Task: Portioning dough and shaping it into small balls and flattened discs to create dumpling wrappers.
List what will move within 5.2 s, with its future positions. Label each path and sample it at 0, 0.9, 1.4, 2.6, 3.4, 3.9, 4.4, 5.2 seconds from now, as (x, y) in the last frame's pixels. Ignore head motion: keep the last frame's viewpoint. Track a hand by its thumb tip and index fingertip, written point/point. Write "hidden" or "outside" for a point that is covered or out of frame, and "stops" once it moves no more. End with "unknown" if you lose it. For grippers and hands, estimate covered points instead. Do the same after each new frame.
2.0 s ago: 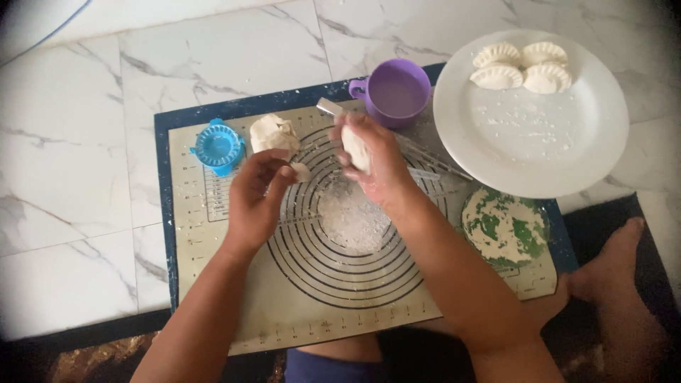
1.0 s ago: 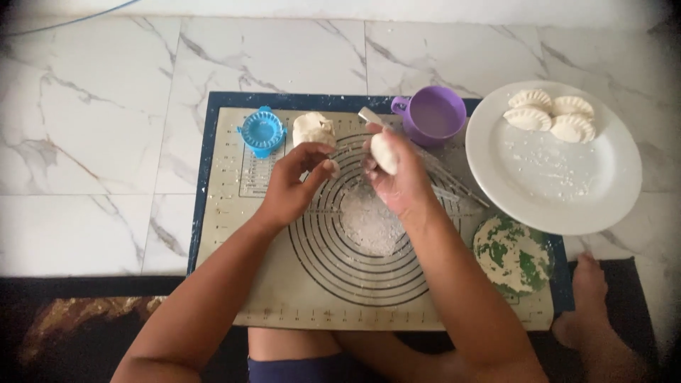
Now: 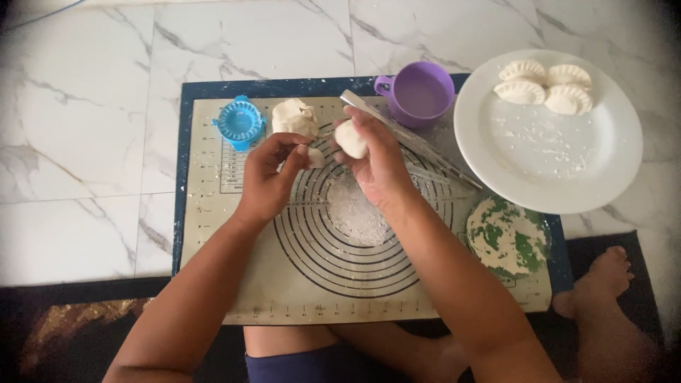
smooth dough ball: (350, 138) (368, 160) (371, 145) (371, 156) (368, 155) (366, 146) (377, 144) (377, 144)
right hand: (356, 118)/(347, 112) (363, 120)/(369, 146) (372, 112)/(360, 123) (375, 109)/(369, 146) (359, 134)/(361, 136) (360, 122)/(352, 117) (379, 107)/(369, 128) (387, 102)/(373, 130)

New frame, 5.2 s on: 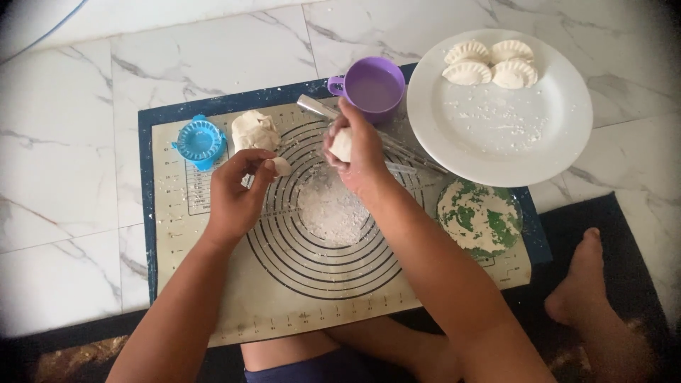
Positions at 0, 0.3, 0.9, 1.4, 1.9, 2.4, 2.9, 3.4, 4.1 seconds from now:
smooth dough ball: (342, 145) (337, 138) (312, 157) (229, 151) (211, 187) (224, 158) (219, 181) (216, 156) (218, 147)
left hand: (268, 163)/(274, 156) (270, 164)/(276, 156) (287, 177)/(278, 149) (244, 157)/(232, 126) (198, 158)/(208, 185) (197, 137)/(225, 119) (208, 142)/(220, 176) (204, 141)/(208, 124) (197, 138)/(212, 124)
right hand: (345, 102)/(336, 131) (338, 104)/(325, 119) (321, 113)/(299, 143) (303, 129)/(271, 148) (310, 127)/(285, 146) (327, 115)/(298, 134) (312, 131)/(296, 147) (310, 136)/(300, 142) (308, 138)/(299, 144)

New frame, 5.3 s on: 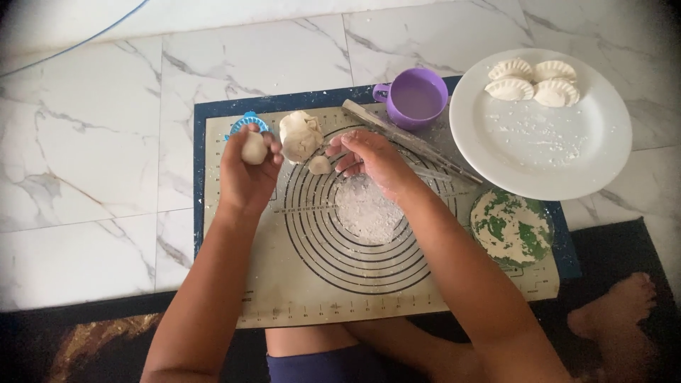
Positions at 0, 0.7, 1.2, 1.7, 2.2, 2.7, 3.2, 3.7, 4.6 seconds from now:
smooth dough ball: (253, 148) (270, 137) (258, 166) (260, 149) (252, 165) (245, 151) (254, 163) (271, 154) (268, 158)
left hand: (240, 129)/(254, 128) (253, 126)/(265, 119) (251, 133)/(257, 158) (234, 123)/(265, 127) (222, 127)/(243, 157) (227, 127)/(239, 131) (225, 128)/(248, 150) (269, 132)/(269, 120) (261, 126)/(270, 133)

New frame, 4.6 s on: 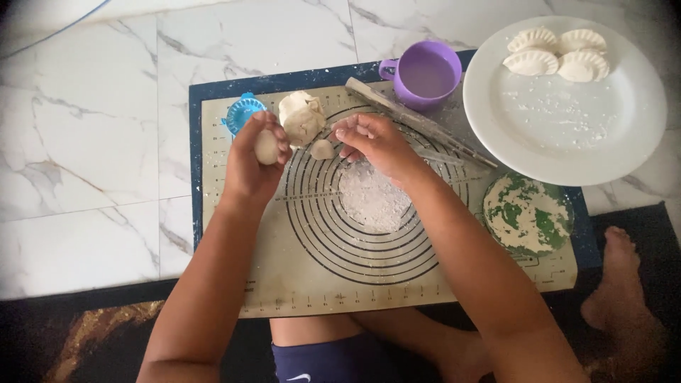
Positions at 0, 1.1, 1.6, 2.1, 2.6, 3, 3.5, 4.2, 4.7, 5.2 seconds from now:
smooth dough ball: (266, 147) (259, 150) (263, 138) (273, 134) (271, 142) (278, 142) (319, 146) (323, 152) (322, 154) (327, 140)
left hand: (257, 113)/(267, 120) (225, 112)/(252, 131) (255, 115)/(258, 104) (254, 116)/(265, 106) (262, 120)/(266, 117) (264, 121)/(273, 106) (322, 155)/(308, 113) (327, 156)/(311, 124) (328, 154)/(309, 126) (320, 146)/(303, 114)
right hand: (337, 132)/(339, 135) (334, 130)/(342, 138) (334, 133)/(340, 138) (332, 134)/(333, 136) (332, 135)/(331, 136) (333, 134)/(331, 135) (320, 165)/(321, 122) (322, 170)/(321, 129) (321, 173)/(319, 129) (320, 165)/(330, 114)

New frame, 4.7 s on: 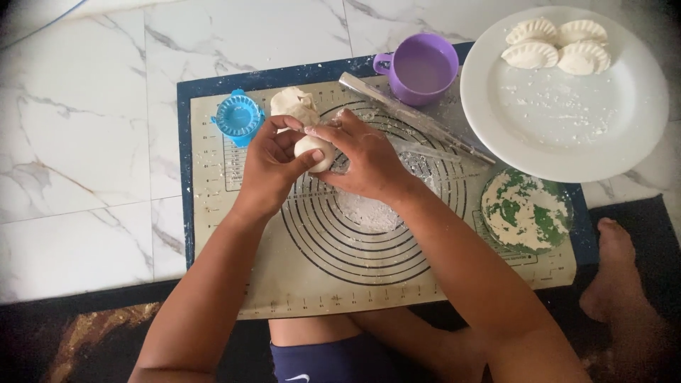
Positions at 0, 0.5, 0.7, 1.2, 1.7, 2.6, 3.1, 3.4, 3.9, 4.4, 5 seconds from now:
smooth dough ball: (314, 153) (318, 139) (316, 138) (317, 146) (320, 141) (319, 137) (322, 146) stops
left hand: (320, 153)/(299, 124) (311, 146)/(293, 111) (316, 150)/(295, 115) (319, 155)/(300, 125) (323, 158)/(305, 120) (320, 154)/(299, 114) (319, 155)/(299, 114) (318, 154)/(295, 112) (319, 155)/(299, 117) stops
right hand: (313, 173)/(309, 128) (312, 165)/(320, 112) (324, 140)/(322, 116) (321, 143)/(322, 140) (323, 134)/(319, 131) (323, 125)/(318, 126) (320, 136)/(322, 138) (319, 137)/(322, 138) (320, 133)/(319, 128) stops

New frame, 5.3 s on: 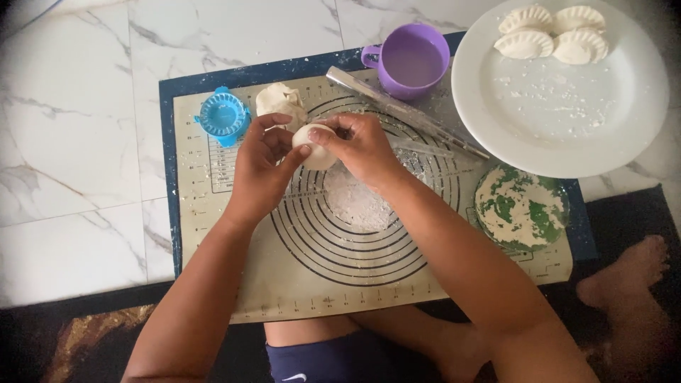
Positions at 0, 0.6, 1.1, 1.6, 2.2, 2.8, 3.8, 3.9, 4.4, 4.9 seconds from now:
right hand: (307, 134)/(310, 130) (308, 135)/(311, 134) (311, 124)/(310, 125) (307, 136)/(312, 138) (305, 138)/(309, 141) (305, 136)/(308, 139) (315, 125)/(313, 131) (311, 127)/(309, 131) (312, 129)/(310, 135) (307, 139)/(310, 144)

